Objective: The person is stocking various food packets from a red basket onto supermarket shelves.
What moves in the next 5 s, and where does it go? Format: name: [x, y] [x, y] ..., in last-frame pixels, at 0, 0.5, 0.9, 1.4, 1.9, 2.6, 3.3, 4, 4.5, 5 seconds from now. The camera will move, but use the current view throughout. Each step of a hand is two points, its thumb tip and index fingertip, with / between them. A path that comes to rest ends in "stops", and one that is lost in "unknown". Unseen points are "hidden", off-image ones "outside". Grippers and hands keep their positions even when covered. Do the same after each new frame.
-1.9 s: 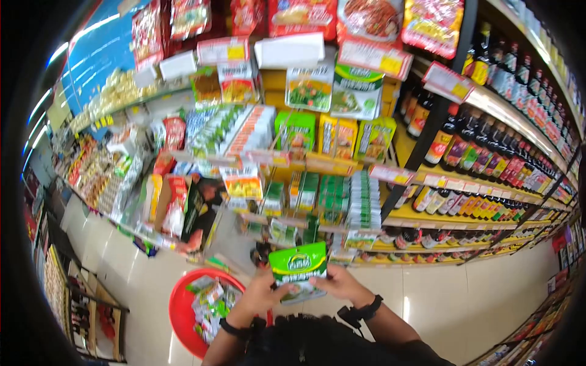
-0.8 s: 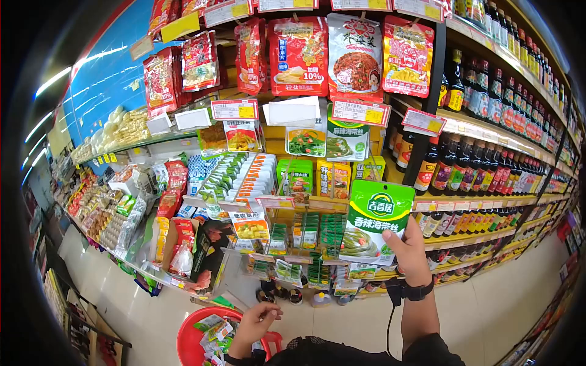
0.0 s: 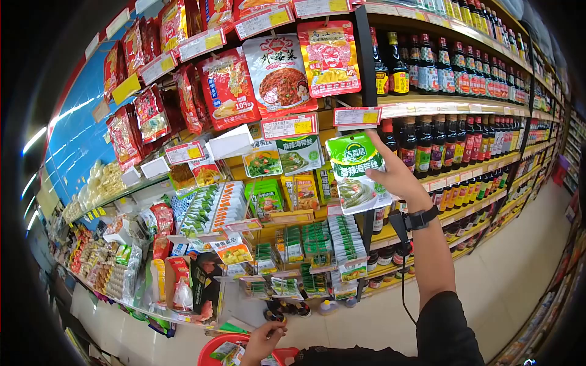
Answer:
green and white kelp packet: [359, 172] [365, 154] [365, 159] [363, 157] [373, 161] [377, 157] [359, 148] [355, 144] [346, 140] [349, 141]
green and white kelp packet: [299, 151] [299, 151] [299, 151] [299, 151] [299, 151] [299, 151] [299, 151] [299, 151] [303, 141] [294, 131]
red and white price tag holder: [357, 116] [357, 116] [356, 115] [357, 106] [362, 112] [361, 104] [360, 106] [356, 118] stops
left hand: [280, 331]/[283, 327] [285, 334]/[286, 330] [289, 335]/[290, 329] [282, 326]/[283, 321] [350, 161]/[360, 144] [357, 120]/[358, 110] [356, 128]/[359, 113] [320, 176]/[324, 169] [309, 154]/[322, 142] [318, 150]/[324, 146]
right hand: [368, 173]/[370, 132] [376, 156]/[384, 115] [379, 156]/[379, 118] [378, 154]/[374, 117] [381, 155]/[378, 120] [381, 156]/[376, 124] [364, 145]/[360, 118] [359, 142]/[354, 135] [357, 140]/[357, 140] [356, 140]/[356, 140]

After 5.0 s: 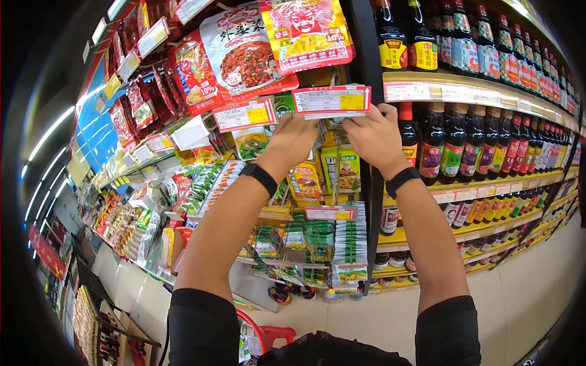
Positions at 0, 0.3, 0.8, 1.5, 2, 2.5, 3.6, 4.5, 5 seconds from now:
green and white kelp packet: [288, 112] [284, 118] [292, 133] [293, 128] [291, 121] [294, 131] [294, 132] [296, 133] [292, 146]
left hand: [307, 137]/[316, 133] [291, 148]/[301, 140] [288, 145]/[296, 140] [293, 144]/[302, 138] [302, 146]/[322, 134] [268, 155]/[280, 147] [268, 151]/[296, 137] [291, 142]/[305, 132] [290, 144]/[296, 140]
right hand: [352, 128]/[352, 129] [355, 128]/[353, 129] [356, 129]/[354, 128] [355, 128]/[352, 124] [366, 118]/[364, 96] [367, 116]/[365, 95] [366, 116]/[367, 95] [368, 116]/[365, 97] [367, 120]/[362, 101]

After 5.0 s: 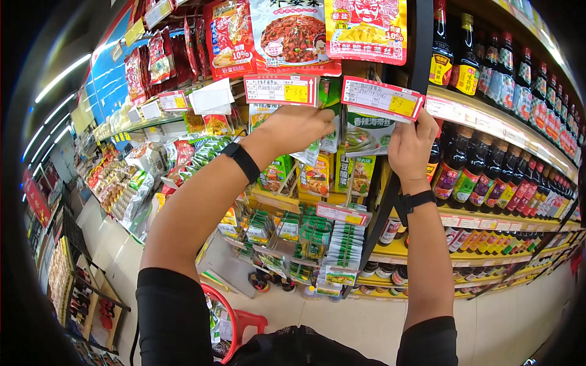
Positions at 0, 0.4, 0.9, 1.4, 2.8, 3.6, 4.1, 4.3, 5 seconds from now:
green and white kelp packet: [313, 135] [309, 157] [278, 167] [215, 277] hidden hidden hidden hidden hidden
left hand: [314, 133]/[322, 130] [320, 154]/[326, 149] [285, 173]/[291, 167] [212, 264]/[218, 256] [313, 110]/[315, 87] [302, 95]/[304, 77] [307, 94]/[310, 77] [309, 98]/[309, 85] [313, 105]/[305, 77]

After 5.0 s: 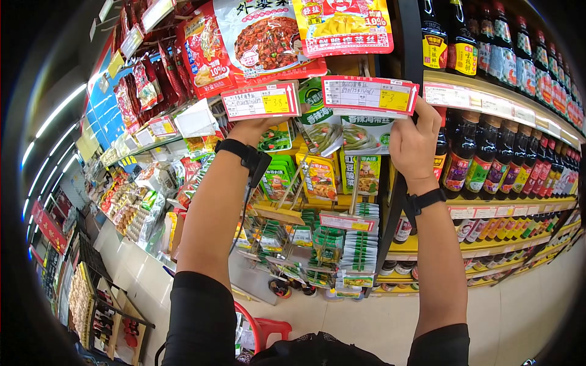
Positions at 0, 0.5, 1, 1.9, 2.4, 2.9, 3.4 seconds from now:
bunch of green and white kelp packets: [320, 122] [319, 122] [314, 124] [269, 167] [253, 205] [224, 308] [218, 343]
left hand: [304, 109]/[294, 80] [311, 121]/[310, 107] [307, 118]/[306, 118] [258, 154]/[264, 121] [230, 210]/[230, 163] [215, 310]/[210, 295] [210, 346]/[215, 351]

